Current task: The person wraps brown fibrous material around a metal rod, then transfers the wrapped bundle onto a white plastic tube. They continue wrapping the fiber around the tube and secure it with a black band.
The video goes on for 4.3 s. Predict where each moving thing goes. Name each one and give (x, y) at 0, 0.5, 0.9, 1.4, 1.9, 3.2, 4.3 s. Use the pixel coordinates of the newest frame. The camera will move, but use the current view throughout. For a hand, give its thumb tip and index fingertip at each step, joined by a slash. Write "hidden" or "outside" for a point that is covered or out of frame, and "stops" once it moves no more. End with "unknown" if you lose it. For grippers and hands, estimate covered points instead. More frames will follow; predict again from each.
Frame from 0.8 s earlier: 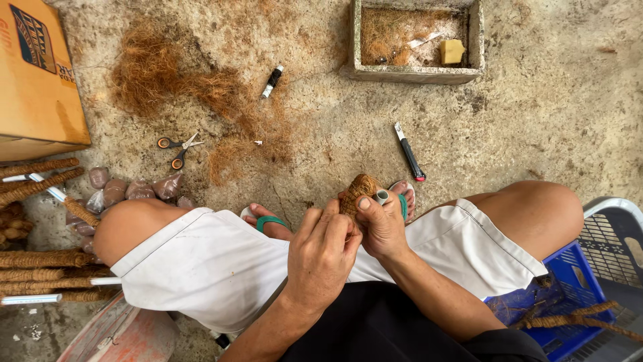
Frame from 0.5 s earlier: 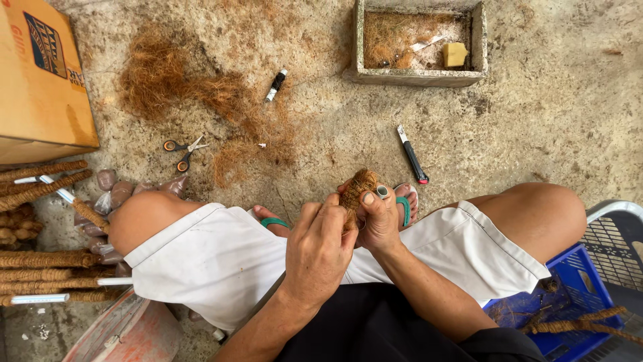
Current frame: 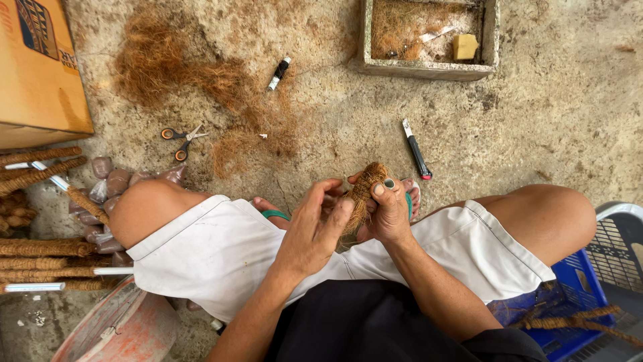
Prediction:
rod wrapped in brown fiber: (360, 196) (362, 197) (355, 194) (370, 207) (358, 193) (320, 229) (352, 182)
short white plastic tube: (389, 185) (389, 190) (397, 211) (374, 177) (389, 190) (317, 200) (390, 170)
left hand: (352, 207)/(341, 185) (353, 206)/(353, 202) (353, 209)/(346, 202) (363, 225)/(358, 218) (353, 210)/(347, 202) (360, 228)/(349, 217) (346, 192)/(332, 186)
right hand: (377, 187)/(356, 180) (398, 194)/(374, 181) (381, 217)/(380, 218) (358, 191)/(366, 190) (365, 198)/(376, 195) (312, 226)/(332, 200) (381, 168)/(354, 166)

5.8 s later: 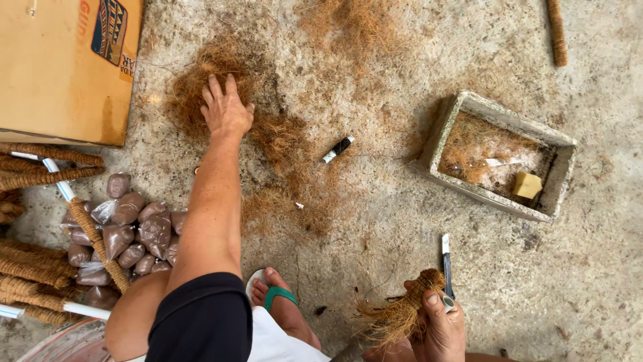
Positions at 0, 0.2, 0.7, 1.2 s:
small tuft of brown fiber: hidden (219, 82) (169, 42) (351, 253)
left hand: (247, 110)/(230, 84) (231, 98)/(229, 89) (173, 50)/(182, 42) (349, 257)/(356, 245)
right hand: (430, 290)/(414, 283) (430, 286)/(416, 283) (423, 295)/(402, 284) (423, 295)/(421, 312)

